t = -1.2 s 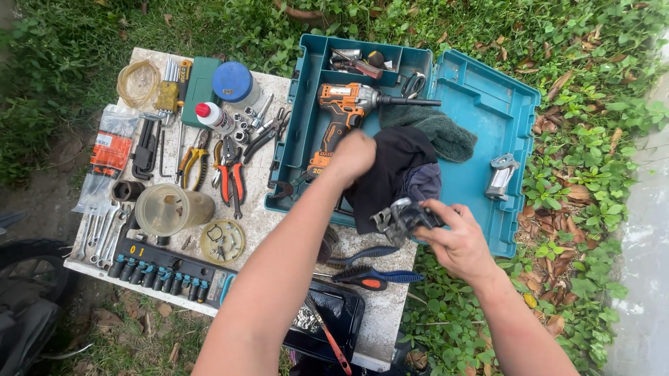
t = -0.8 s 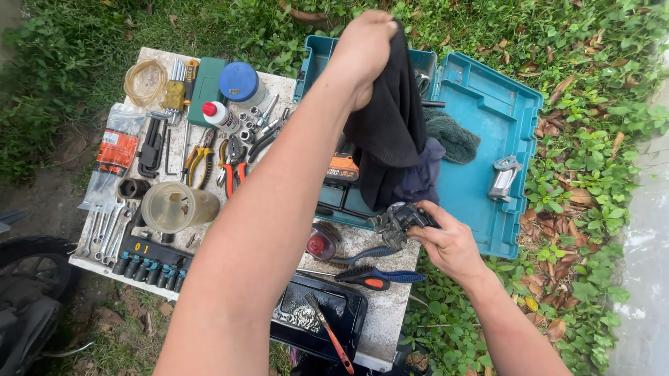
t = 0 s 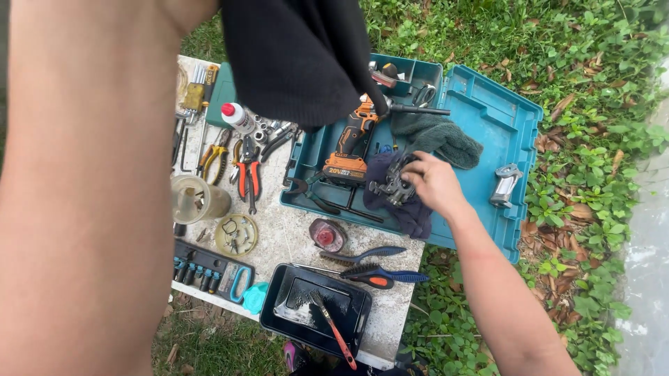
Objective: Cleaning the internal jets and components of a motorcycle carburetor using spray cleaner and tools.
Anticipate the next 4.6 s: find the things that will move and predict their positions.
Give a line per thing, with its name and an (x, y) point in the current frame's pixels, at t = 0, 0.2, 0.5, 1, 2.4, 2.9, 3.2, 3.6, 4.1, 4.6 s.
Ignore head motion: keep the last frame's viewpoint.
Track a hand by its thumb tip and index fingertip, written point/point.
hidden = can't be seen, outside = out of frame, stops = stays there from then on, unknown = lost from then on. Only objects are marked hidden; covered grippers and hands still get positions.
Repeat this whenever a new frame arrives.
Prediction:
black cloth: (283, 122) (215, 120) (138, 261) outside outside outside outside outside outside outside
metal carburetor body: (398, 181) (397, 185) (393, 198) (381, 212) stops
right hand: (406, 176)/(404, 174) (409, 181)/(407, 180) (405, 196)/(406, 193) (338, 321)/(335, 312) outside outside outside outside (219, 372)/(218, 366) outside

